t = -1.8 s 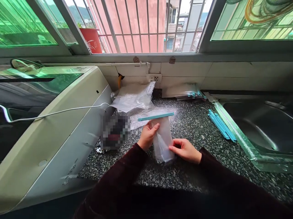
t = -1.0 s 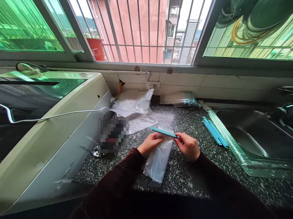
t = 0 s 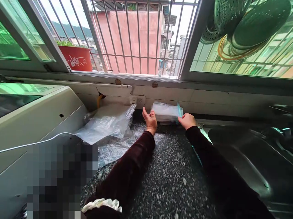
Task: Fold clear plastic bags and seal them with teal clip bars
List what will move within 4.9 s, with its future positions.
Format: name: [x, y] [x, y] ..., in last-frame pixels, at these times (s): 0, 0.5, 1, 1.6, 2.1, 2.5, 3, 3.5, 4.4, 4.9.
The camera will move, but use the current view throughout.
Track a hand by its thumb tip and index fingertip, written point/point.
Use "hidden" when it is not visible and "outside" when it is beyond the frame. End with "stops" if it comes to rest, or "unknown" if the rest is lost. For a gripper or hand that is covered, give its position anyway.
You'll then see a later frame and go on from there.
clear plastic bag with teal clip: [167, 111] [164, 116] stops
clear plastic zip bag: [108, 123] [108, 123] [108, 123] [110, 127] [124, 158] [159, 185] outside [131, 196] [135, 194] [134, 184]
left hand: [153, 113]/[146, 108] [158, 124]/[154, 115] [153, 147]/[153, 138] [114, 154]/[113, 146] [110, 157]/[112, 151] [110, 182]/[113, 189] [131, 189]/[132, 187] [123, 157]/[121, 166] [132, 163]/[133, 163] [129, 158]/[128, 162]
right hand: [179, 118]/[181, 120] [175, 119]/[181, 122] [141, 127]/[143, 125] [123, 128]/[127, 129] [141, 163]/[142, 165] [177, 144]/[181, 148] [133, 195]/[146, 192] [148, 169]/[151, 169] [145, 174]/[150, 176] [152, 167]/[155, 167]

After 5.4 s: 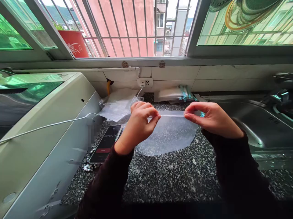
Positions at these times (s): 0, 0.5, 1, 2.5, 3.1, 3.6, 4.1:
clear plastic zip bag: [167, 134] [165, 133] [165, 136] [171, 101] [167, 98] [179, 104] [175, 101]
left hand: [159, 115]/[157, 120] [160, 116]/[158, 121] [163, 117]/[161, 120] [138, 98]/[136, 102] [137, 101]/[136, 103] [152, 113]/[150, 104] [151, 105]/[148, 103]
right hand: [184, 115]/[186, 117] [186, 111]/[188, 114] [183, 111]/[187, 116] [199, 98]/[200, 101] [196, 99]/[197, 103] [203, 93]/[203, 97] [205, 92]/[205, 96]

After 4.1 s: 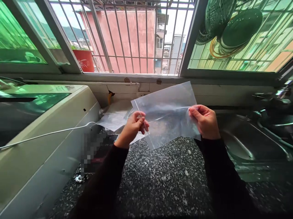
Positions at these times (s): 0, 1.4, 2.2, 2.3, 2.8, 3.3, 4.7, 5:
clear plastic zip bag: [168, 114] [157, 158] [159, 178] [160, 179] [159, 196] [155, 180] [152, 170] [151, 160]
left hand: [147, 117]/[145, 116] [142, 142]/[141, 135] [147, 149]/[147, 151] [148, 150]/[146, 153] [152, 157]/[149, 159] [149, 150]/[144, 152] [150, 145]/[153, 146] [143, 140]/[145, 140]
right hand: [190, 108]/[191, 111] [178, 152]/[181, 154] [168, 173]/[174, 177] [166, 173]/[171, 176] [155, 165]/[160, 168] [161, 154]/[164, 157] [163, 151]/[164, 154] [158, 159]/[161, 163]

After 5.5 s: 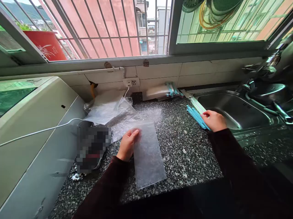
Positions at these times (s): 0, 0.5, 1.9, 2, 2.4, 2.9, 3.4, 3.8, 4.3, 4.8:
clear plastic zip bag: [148, 155] [150, 155] [144, 160] [143, 159] [141, 155] [146, 155] [145, 161] [146, 162] stops
teal clip bar: hidden [191, 117] [154, 133] [154, 133] [146, 139] [151, 138] [152, 136] [152, 136] [153, 136] [153, 133]
left hand: [140, 131]/[141, 131] [144, 134]/[145, 131] [140, 130]/[140, 137] [138, 129]/[139, 135] [132, 126]/[132, 133] [136, 127]/[138, 134] [138, 128]/[139, 139] [137, 129]/[138, 138] [137, 128]/[138, 138] [137, 127]/[140, 136]
right hand: [199, 116]/[200, 116] [200, 122]/[201, 123] [163, 136]/[162, 133] [163, 136]/[162, 132] [166, 132]/[165, 129] [159, 144]/[158, 142] [162, 137]/[161, 136] [163, 137]/[160, 135] [163, 136]/[160, 133] [164, 135]/[161, 132]

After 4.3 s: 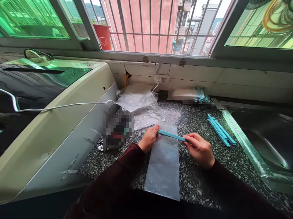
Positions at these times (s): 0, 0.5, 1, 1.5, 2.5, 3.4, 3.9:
teal clip bar: [174, 136] [175, 134] [177, 134] [191, 133] [195, 134] [193, 136] [191, 136]
left hand: [162, 124]/[159, 134] [161, 123]/[161, 132] [159, 122]/[160, 132] [158, 120]/[157, 131] stops
right hand: [185, 140]/[181, 137] [186, 139]/[183, 135] [189, 138]/[187, 134] [195, 135]/[193, 131] [196, 136]/[195, 132] [193, 137]/[192, 135] [192, 138]/[192, 135]

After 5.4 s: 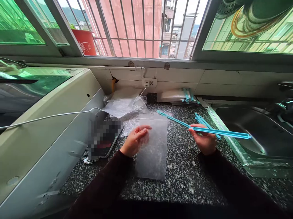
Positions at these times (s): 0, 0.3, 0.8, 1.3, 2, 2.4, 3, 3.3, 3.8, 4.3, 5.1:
clear plastic zip bag: [152, 148] [158, 160] [158, 158] [159, 159] [161, 160] [161, 163] [161, 164] [162, 163] [154, 159] [150, 166] [150, 170]
teal clip bar: [190, 127] [179, 136] [176, 138] [177, 135] [166, 135] [162, 135] [160, 135] [160, 135] [156, 131] [160, 139] [162, 142]
left hand: [148, 129]/[150, 129] [158, 136]/[160, 138] [155, 133]/[152, 138] unknown
right hand: [189, 129]/[189, 127] [179, 137]/[179, 135] [176, 141]/[176, 137] [181, 138]/[180, 134] [181, 138]/[178, 133] [179, 139]/[174, 134] [178, 139]/[172, 133] [178, 138]/[172, 133] [180, 135]/[177, 132] [172, 144]/[174, 148] [169, 148]/[170, 150]

